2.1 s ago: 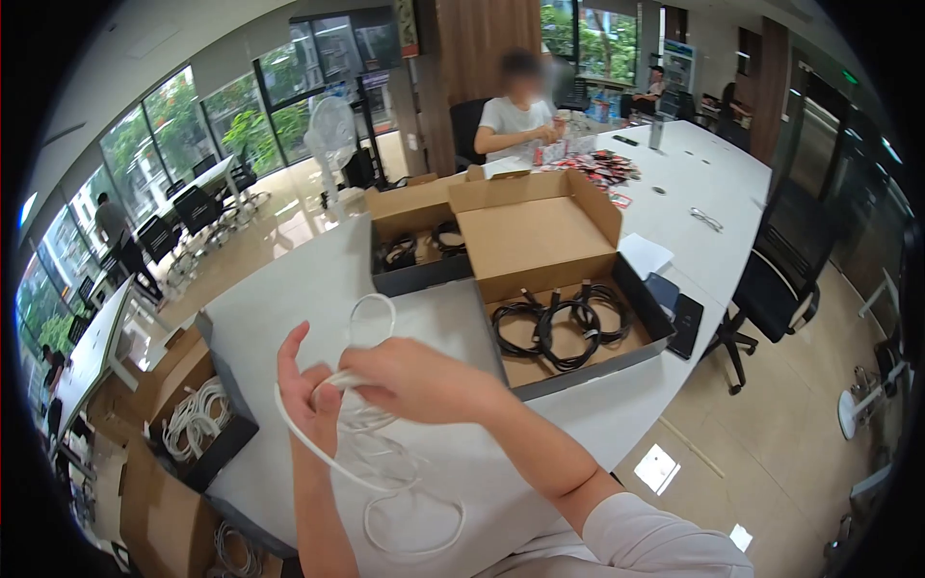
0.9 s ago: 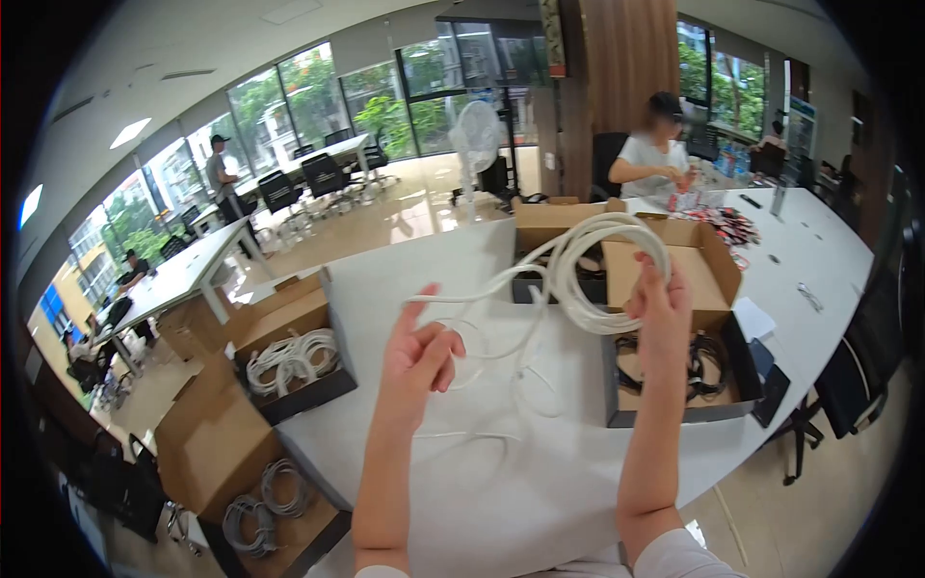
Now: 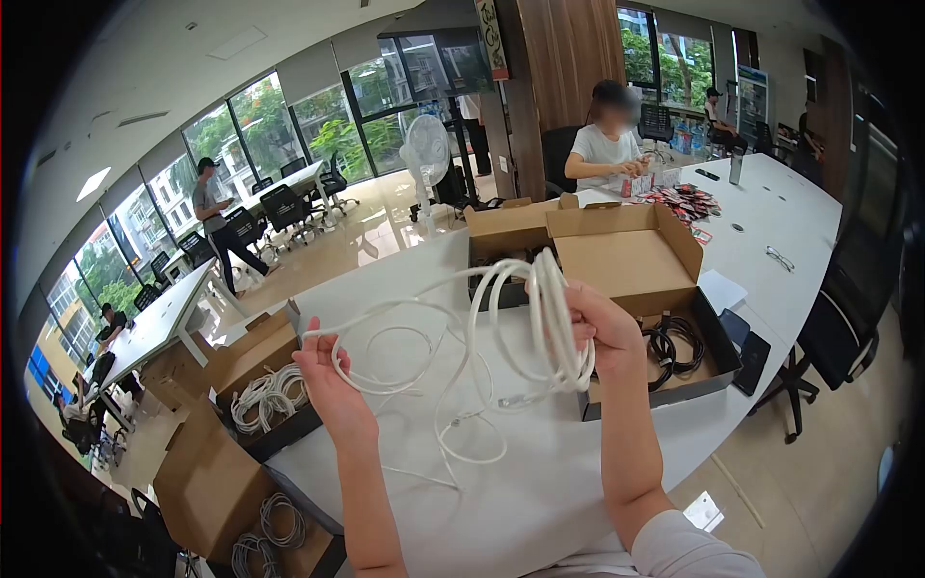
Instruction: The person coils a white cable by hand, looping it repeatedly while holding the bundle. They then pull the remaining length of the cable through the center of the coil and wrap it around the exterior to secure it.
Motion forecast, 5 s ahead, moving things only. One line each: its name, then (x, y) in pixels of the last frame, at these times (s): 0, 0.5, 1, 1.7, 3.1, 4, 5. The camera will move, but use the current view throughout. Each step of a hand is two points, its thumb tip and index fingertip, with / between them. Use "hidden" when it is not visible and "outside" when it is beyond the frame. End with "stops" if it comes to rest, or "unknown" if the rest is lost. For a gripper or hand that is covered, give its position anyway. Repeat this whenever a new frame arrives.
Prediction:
long white cable: (532, 321) (527, 334) (528, 321) (463, 417) (478, 307) (441, 410) (441, 395)
left hand: (294, 351)/(315, 323) (296, 343)/(317, 357) (311, 352)/(327, 393) (265, 365)/(299, 371) (442, 388)/(402, 321) (418, 388)/(411, 336) (419, 371)/(423, 356)
right hand: (554, 288)/(539, 292) (557, 302)/(546, 301) (571, 294)/(569, 277) (473, 385)/(460, 373) (512, 283)/(508, 294) (454, 379)/(447, 363) (461, 370)/(454, 349)

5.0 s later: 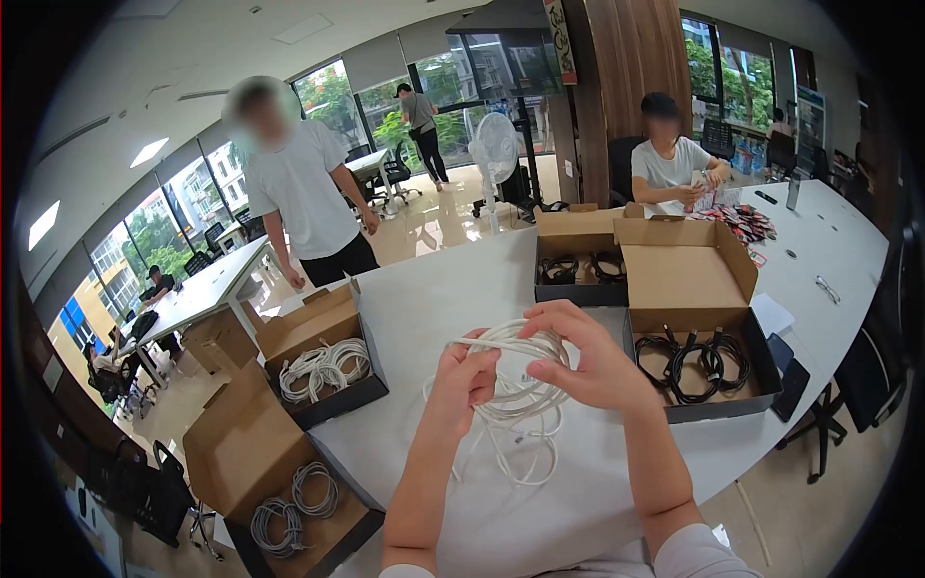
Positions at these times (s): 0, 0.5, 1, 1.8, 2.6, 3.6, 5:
long white cable: (516, 376) (456, 351) (525, 400) (522, 390) (498, 336) (509, 316) (486, 350)
left hand: (497, 351)/(500, 338) (387, 348)/(404, 329) (521, 405)/(527, 381) (499, 384)/(505, 371) (452, 341)/(463, 338) (469, 336)/(490, 334) (460, 339)/(460, 323)
right hand: (540, 353)/(535, 333) (613, 291)/(618, 282) (540, 413)/(521, 347) (541, 384)/(530, 374) (534, 330)/(527, 330) (540, 329)/(535, 329) (542, 323)/(528, 302)

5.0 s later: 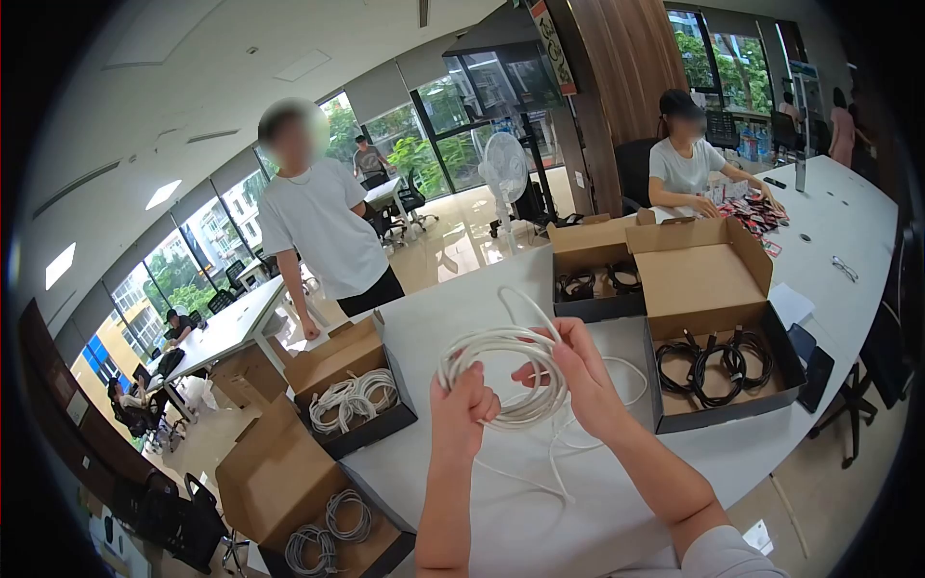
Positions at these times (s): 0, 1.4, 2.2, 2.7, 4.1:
long white cable: (502, 376) (502, 437) (396, 421) (476, 422) (487, 347)
left hand: (476, 367)/(476, 351) (482, 380)/(508, 376) (353, 379)/(378, 381) (445, 435)/(433, 425) (482, 409)/(448, 337)
right hand: (553, 346)/(539, 326) (517, 454)/(520, 439) (508, 411)/(512, 367) (542, 346)/(494, 380) (506, 337)/(499, 307)

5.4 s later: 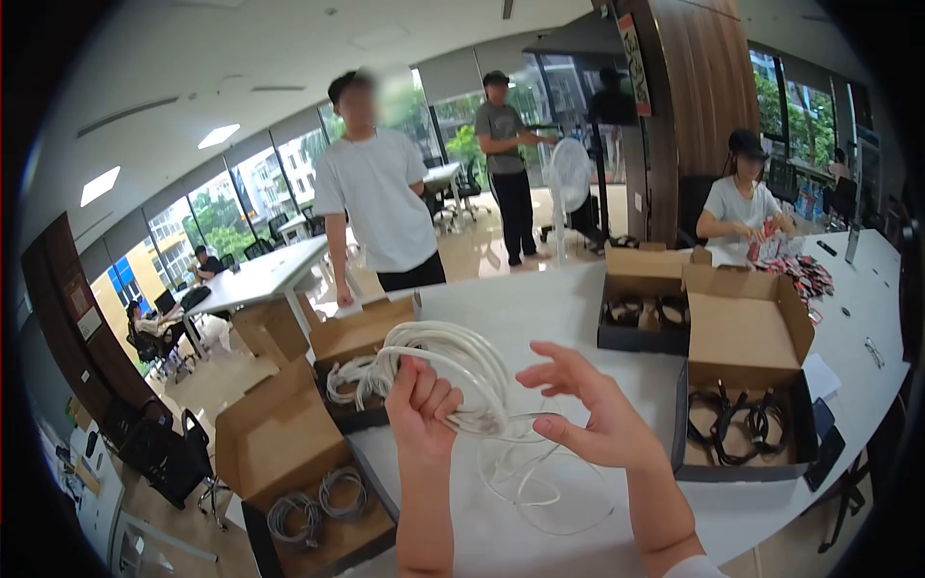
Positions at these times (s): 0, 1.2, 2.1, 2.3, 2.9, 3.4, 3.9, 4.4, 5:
long white cable: (451, 379) (371, 361) (496, 414) (514, 426) (508, 421) (522, 416) (542, 423) (536, 432) (502, 387)
left hand: (404, 355)/(412, 372) (348, 364)/(356, 362) (462, 396)/(464, 393) (495, 415)/(494, 406) (485, 407)/(484, 398) (512, 408)/(508, 403) (535, 413)/(525, 416) (495, 432)/(504, 437) (426, 391)/(442, 426)
right hand: (534, 428)/(538, 341) (674, 520)/(662, 528) (579, 377)/(577, 343) (565, 387)/(558, 355) (560, 400)/(533, 402) (528, 420)/(528, 384) (549, 421)/(549, 425) (542, 431)/(538, 424) (519, 421)/(525, 362)

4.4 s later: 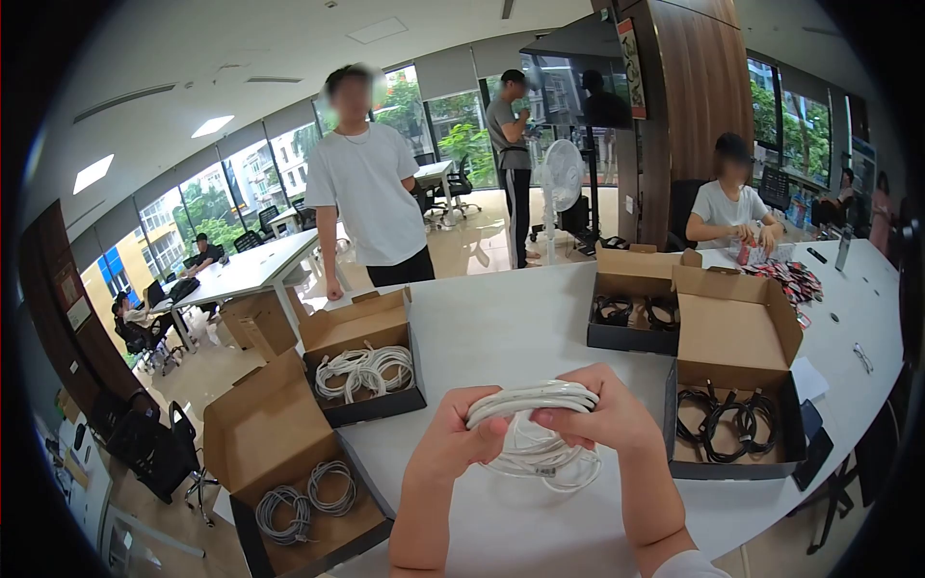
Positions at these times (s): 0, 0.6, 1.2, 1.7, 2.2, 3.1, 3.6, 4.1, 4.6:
long white cable: (532, 422) (498, 378) (521, 376) (544, 374) (629, 323) (691, 303) (649, 325) (505, 374) (494, 375)
left hand: (493, 421)/(500, 427) (423, 380)/(438, 416) (462, 359)/(473, 404) (475, 386)/(525, 353) (610, 469)/(629, 446) (558, 425)/(553, 433) (506, 374)/(531, 392) (453, 377)/(491, 356) (455, 383)/(472, 361)
right hand: (538, 421)/(534, 414) (515, 411)/(521, 353) (544, 350)/(529, 349) (576, 344)/(563, 347) (673, 308)/(659, 301) (733, 305)/(718, 291) (688, 339)/(684, 322) (514, 408)/(504, 401) (505, 407)/(493, 404)

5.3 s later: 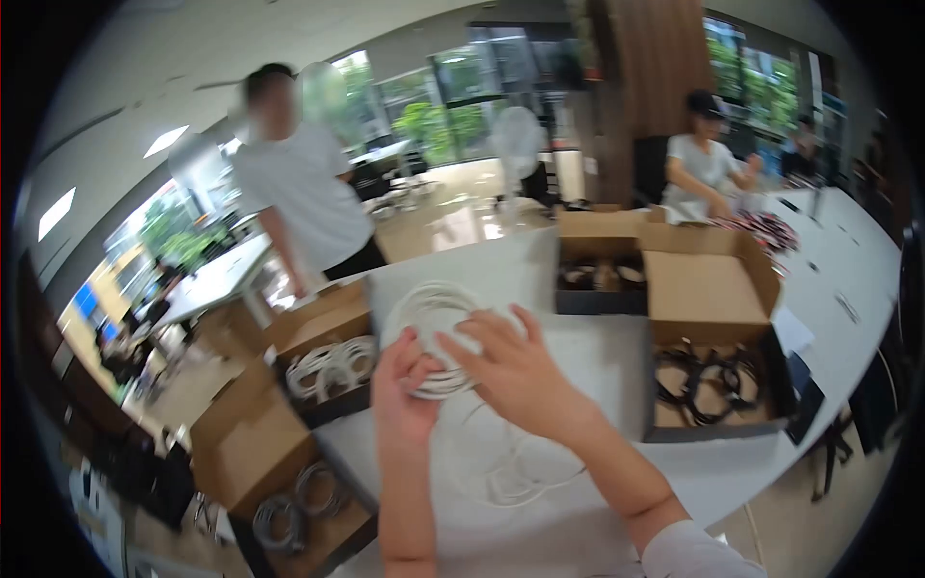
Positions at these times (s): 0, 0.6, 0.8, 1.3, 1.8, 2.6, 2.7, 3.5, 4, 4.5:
long white cable: (437, 338) (437, 356) (442, 357) (461, 378) (492, 421) (536, 353) (543, 346) (611, 277) (632, 259) (670, 254)
left hand: (403, 336)/(408, 335) (382, 341)/(407, 340) (391, 337)/(416, 336) (427, 365)/(445, 355) (506, 439)/(506, 415) (502, 418)/(484, 347) (502, 418)/(482, 340) (451, 370)/(448, 373) (355, 332)/(368, 337) (338, 342)/(342, 328)
right hand: (479, 377)/(447, 339) (653, 510)/(664, 489) (636, 499)/(645, 491) (554, 422)/(544, 365) (520, 427)/(465, 376) (572, 331)/(559, 323) (580, 319)/(573, 313) (650, 263)/(644, 248) (655, 266)/(652, 248) (682, 265)/(676, 259)

